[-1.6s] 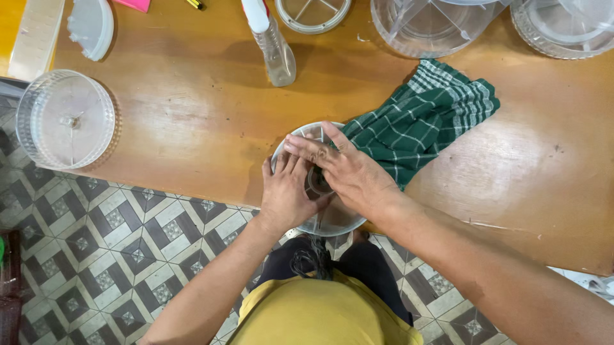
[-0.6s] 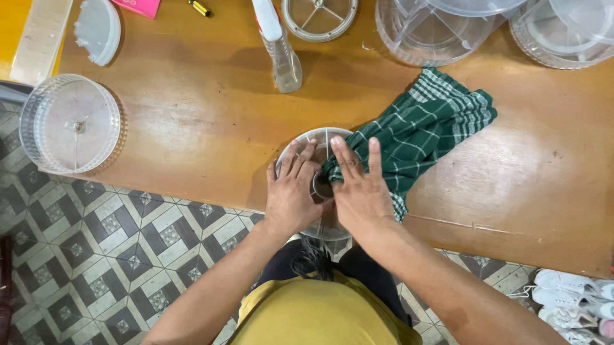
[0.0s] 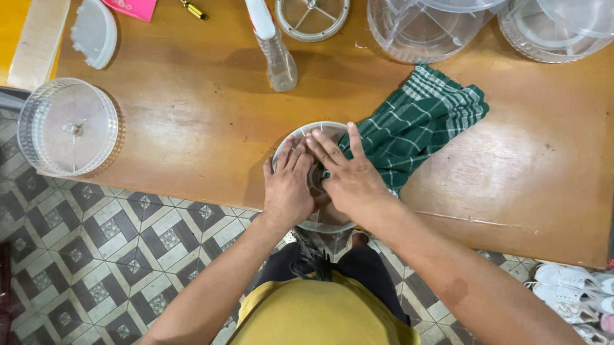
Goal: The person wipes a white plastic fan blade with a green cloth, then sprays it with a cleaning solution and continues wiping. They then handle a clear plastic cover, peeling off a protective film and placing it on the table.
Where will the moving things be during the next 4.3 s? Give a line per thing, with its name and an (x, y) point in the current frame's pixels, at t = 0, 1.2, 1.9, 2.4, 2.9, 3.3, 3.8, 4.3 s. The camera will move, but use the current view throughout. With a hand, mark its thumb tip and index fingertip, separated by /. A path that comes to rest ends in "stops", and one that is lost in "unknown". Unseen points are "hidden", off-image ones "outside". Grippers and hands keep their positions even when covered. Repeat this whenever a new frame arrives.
round translucent divided tray: (322, 176) (328, 181) (321, 174) (325, 170) (280, 193) (226, 212) (149, 177) (171, 147)
green checked cloth: (414, 125) (419, 128) (413, 115) (429, 121) (328, 162) (326, 113) stops
clear spray bottle with white trigger: (274, 50) (274, 50) (274, 50) (274, 50) (274, 50) (274, 50) (274, 50) (268, 85)
left hand: (326, 192)/(310, 149) (326, 200)/(320, 160) (329, 192)/(313, 158) (327, 189)/(343, 166) (256, 192)/(263, 163) (202, 224)/(210, 196) (119, 187)/(140, 163) (137, 140)/(166, 125)
right hand: (336, 189)/(339, 183) (345, 193)/(343, 191) (353, 183)/(330, 175) (399, 150)/(408, 129) (276, 219)/(250, 208) (327, 134)/(351, 87) (259, 86)/(303, 16) (270, 91)/(267, 42)

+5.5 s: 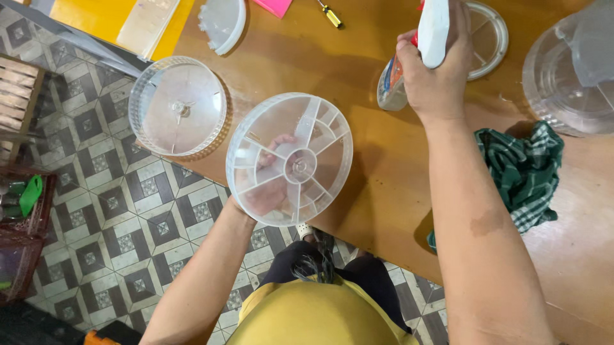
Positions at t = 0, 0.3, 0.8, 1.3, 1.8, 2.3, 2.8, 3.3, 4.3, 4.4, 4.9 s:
round translucent divided tray: (291, 160) (291, 166) (329, 198) (343, 235) (331, 262) (280, 254) (269, 230) (258, 227) (200, 232) (204, 244) (233, 244)
green checked cloth: (518, 177) (518, 177) (451, 244) (353, 281) (325, 294) (257, 307) (277, 310) (284, 293) (197, 248) (178, 252) (229, 256)
clear spray bottle with white trigger: (411, 59) (373, 93) stops
left hand: (268, 158)/(287, 141) (261, 145)/(287, 146) (311, 186)/(323, 178) (308, 229)/(341, 202) (318, 243)/(344, 197) (248, 224)/(284, 187) (251, 213)/(289, 190) (257, 209)/(297, 192) (192, 206)/(225, 179) (200, 214)/(231, 182) (220, 213)/(259, 187)
right hand: (407, 46)/(431, 0) (419, 90)/(471, 32) (460, 243)/(466, 235) (317, 284)/(315, 241) (290, 300)/(291, 263) (239, 306)/(240, 274) (261, 307)/(266, 261) (268, 276)/(278, 230) (209, 268)/(209, 226) (197, 287)/(185, 250) (221, 278)/(222, 241)

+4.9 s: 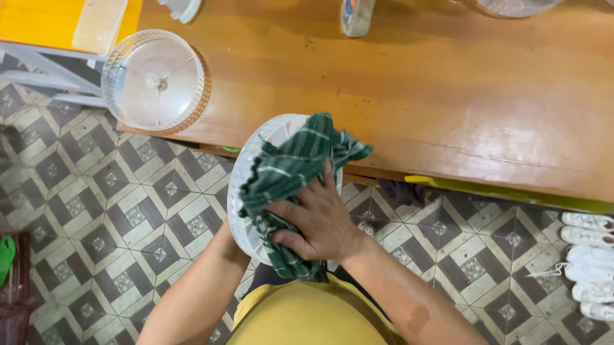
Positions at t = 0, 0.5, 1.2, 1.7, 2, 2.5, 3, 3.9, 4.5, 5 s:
round translucent divided tray: (284, 188) (321, 182) (508, 183) (475, 198) (414, 172) (335, 174) (309, 130) (245, 90) (217, 85) hidden
green checked cloth: (296, 182) (316, 179) (567, 182) (584, 175) (433, 173) (368, 178) (343, 189) (238, 79) (255, 141) (212, 48)
left hand: (268, 153)/(295, 128) (305, 149)/(338, 130) (546, 158)/(555, 132) (518, 174)/(521, 146) (444, 133)/(470, 134) (358, 150)/(383, 137) (303, 117)/(346, 113) (245, 80)/(267, 62) (213, 62)/(251, 54) (209, 77)/(231, 82)
right hand: (275, 233)/(267, 195) (290, 224)/(278, 186) (560, 167)/(611, 119) (534, 193)/(579, 152) (391, 217)/(402, 176) (312, 220)/(317, 183) (352, 165)/(365, 126) (238, 91)/(255, 41) (261, 99)/(287, 66) (133, 154)/(153, 130)

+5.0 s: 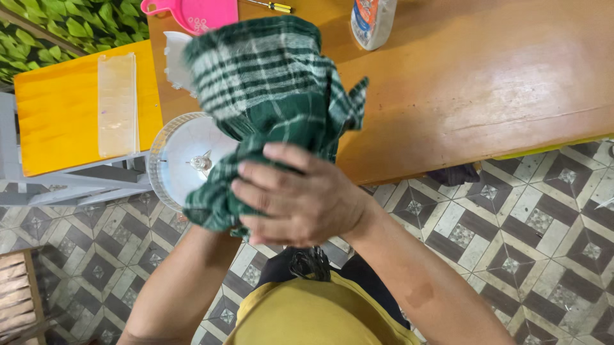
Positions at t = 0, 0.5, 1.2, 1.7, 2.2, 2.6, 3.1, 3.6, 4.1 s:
round translucent divided tray: hidden hidden (276, 160) (259, 158) (255, 172) (218, 131) (270, 129) (286, 125) (259, 119)
green checked cloth: (272, 115) (268, 124) (318, 153) (318, 150) (251, 101) (283, 169) (312, 92) (338, 111) (336, 105)
left hand: (241, 139)/(261, 135) (283, 151)/(288, 121) (272, 133)/(297, 109) (238, 130)/(273, 116) (265, 143)/(277, 115) (198, 112)/(237, 98) (274, 102)/(287, 76) (277, 89)/(310, 75) (233, 82)/(277, 82)
right hand: (244, 240)/(245, 210) (241, 223)/(237, 204) (302, 144)/(311, 100) (303, 151)/(306, 113) (267, 148)/(249, 120) (294, 127)/(289, 108) (283, 188)/(266, 144) (318, 169)/(300, 126) (304, 178)/(294, 129)

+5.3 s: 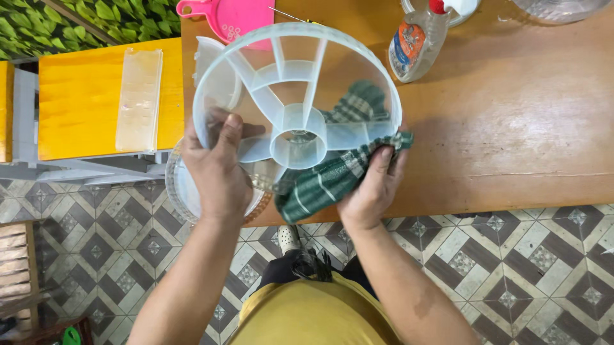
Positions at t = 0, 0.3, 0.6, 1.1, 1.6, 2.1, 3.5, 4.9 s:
round translucent divided tray: (297, 110) (315, 108) (300, 133) (285, 124) (264, 114) (258, 114) (291, 104) (376, 82)
green checked cloth: (338, 163) (365, 146) (354, 140) (347, 126) (305, 161) (308, 154) (465, 128) (500, 121)
round clear ribbed tray: (216, 177) (216, 177) (216, 177) (216, 177) (216, 177) (216, 177) (216, 177) (270, 167)
left hand: (236, 116)/(227, 115) (192, 117)/(224, 88) (235, 110)/(245, 100) (182, 102)/(210, 79) (189, 141)/(191, 129) (182, 141)/(203, 125) (234, 121)/(244, 117) (219, 166)/(218, 154)
right hand: (386, 148)/(394, 111) (400, 103)/(395, 81) (376, 102)/(378, 72) (342, 79)/(336, 56) (324, 141)/(328, 126) (328, 131)/(325, 113) (419, 115)/(454, 84) (406, 105)/(417, 87)

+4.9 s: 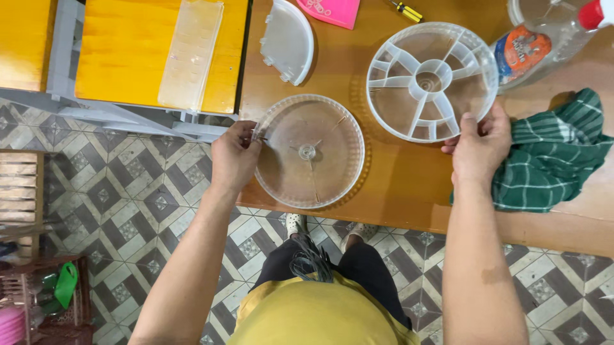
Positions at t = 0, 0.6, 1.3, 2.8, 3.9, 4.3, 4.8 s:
round translucent divided tray: (432, 83) (454, 69) (475, 70) stops
round clear ribbed tray: (308, 151) (355, 146) (392, 138) stops
clear slotted plastic panel: (190, 56) (190, 56) (190, 56) (181, 47) (146, 14) (200, 23) (306, 89)
left hand: (257, 140)/(257, 127) (304, 141)/(301, 127) (273, 124)/(271, 110) (188, 95)/(174, 67) (128, 13)/outside (170, 8)/(177, 1) (253, 47)/(264, 31)
right hand: (466, 114)/(482, 98) (492, 98)/(511, 88) (380, 88)/(383, 72) (201, 107)/(223, 91) (217, 93)/(219, 78) (304, 107)/(311, 99) (419, 162)/(423, 145)

